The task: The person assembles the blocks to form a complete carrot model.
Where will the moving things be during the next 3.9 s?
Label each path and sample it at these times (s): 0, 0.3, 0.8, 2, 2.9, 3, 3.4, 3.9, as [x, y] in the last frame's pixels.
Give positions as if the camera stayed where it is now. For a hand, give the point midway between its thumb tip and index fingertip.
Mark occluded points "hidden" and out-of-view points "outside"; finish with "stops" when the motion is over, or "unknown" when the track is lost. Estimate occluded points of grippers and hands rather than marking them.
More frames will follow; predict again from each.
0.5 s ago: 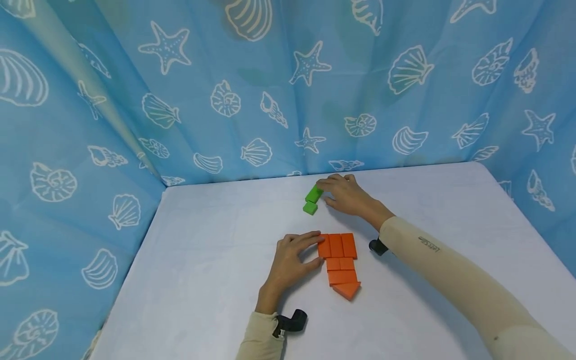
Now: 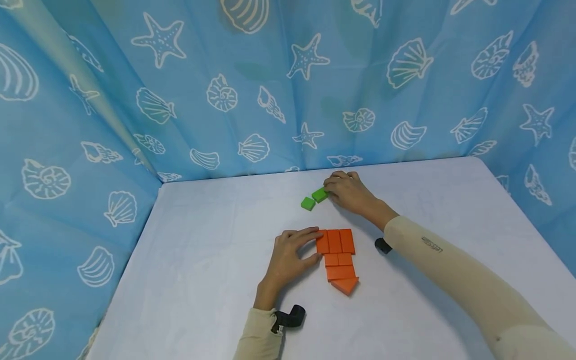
long green rectangular block: [321, 194] [330, 203] [333, 217] [332, 225] stops
small green square block: [308, 203] [308, 203] [308, 203] [308, 203] [315, 217] stops
right hand: [330, 193] [338, 202] [339, 215] [319, 203] [327, 216] [327, 215] [350, 185] [353, 197]

